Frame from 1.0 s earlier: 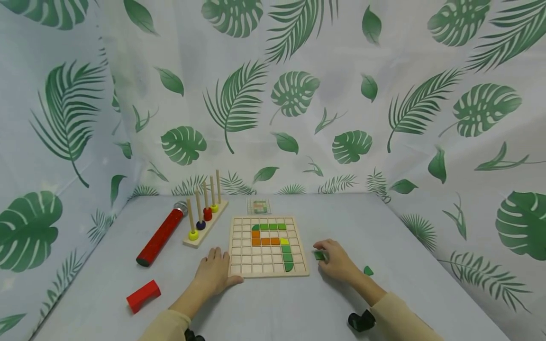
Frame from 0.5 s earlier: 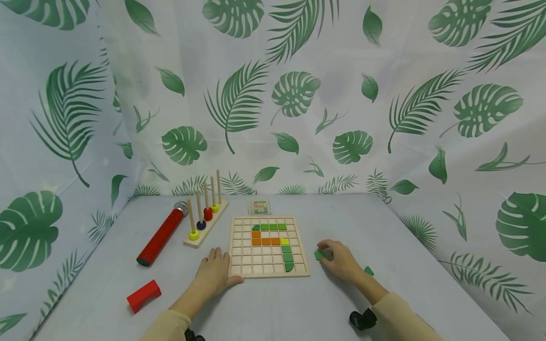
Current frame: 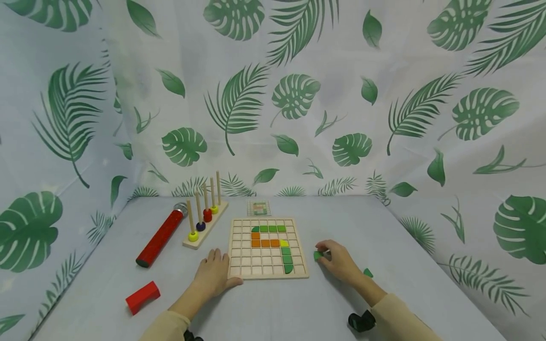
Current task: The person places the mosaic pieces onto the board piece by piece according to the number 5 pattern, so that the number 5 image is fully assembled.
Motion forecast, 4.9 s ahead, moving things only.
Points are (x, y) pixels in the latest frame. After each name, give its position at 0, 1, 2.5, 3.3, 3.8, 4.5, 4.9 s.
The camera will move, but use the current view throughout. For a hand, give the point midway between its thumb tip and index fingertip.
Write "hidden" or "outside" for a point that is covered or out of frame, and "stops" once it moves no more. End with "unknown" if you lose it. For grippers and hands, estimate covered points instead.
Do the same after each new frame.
green square tile: (317, 256) (297, 258) (278, 269) stops
green square tile: hidden (345, 265) (345, 265) (345, 265) (345, 265) (342, 264) (333, 259)
right hand: (326, 253) (306, 254) (287, 263) (321, 256) (347, 260) (350, 262) (341, 256)

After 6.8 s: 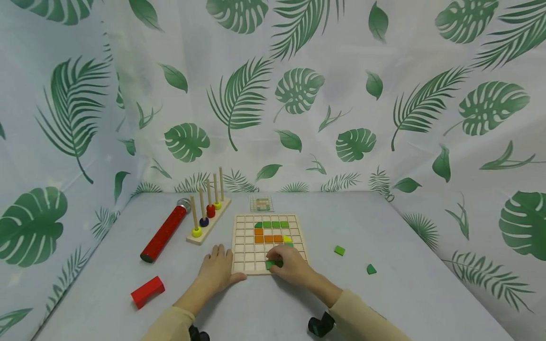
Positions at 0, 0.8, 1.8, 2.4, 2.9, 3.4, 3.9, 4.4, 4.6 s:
dark green quarter-circle tile: (371, 270) (371, 270) (371, 270) (371, 270) (371, 270) (374, 266) (372, 267) (346, 255) (333, 253)
right hand: (278, 262) (278, 262) (316, 253) (352, 257) (373, 259) (381, 264) (379, 264) (354, 252) (340, 249)

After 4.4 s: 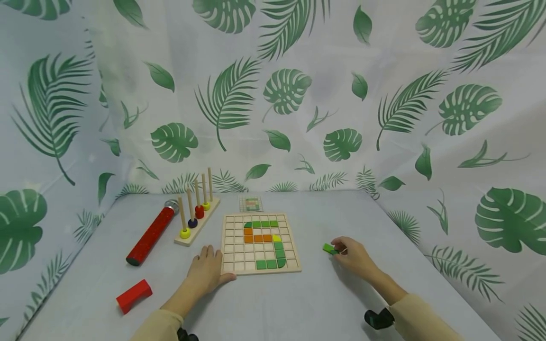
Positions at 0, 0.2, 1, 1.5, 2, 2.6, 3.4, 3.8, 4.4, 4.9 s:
dark green quarter-circle tile: (334, 252) (321, 250) (287, 247) (268, 251) (251, 262) stops
right hand: (342, 250) (328, 247) (295, 243) (274, 248) (259, 258) (255, 259) (276, 245) (305, 240) (332, 242) (337, 244)

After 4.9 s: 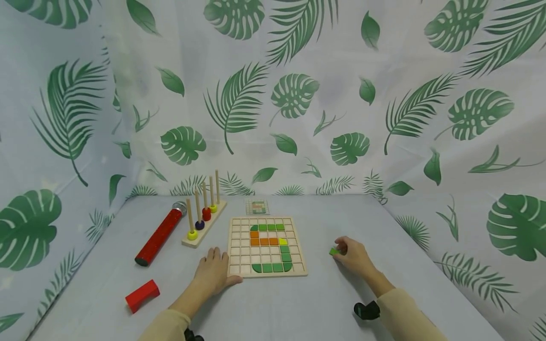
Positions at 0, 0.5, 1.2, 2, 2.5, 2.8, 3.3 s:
light green square tile: (334, 252) (327, 248) (297, 247) (265, 251) (256, 257) stops
right hand: (344, 248) (335, 245) (307, 242) (274, 247) (264, 252) (264, 252) (274, 244)

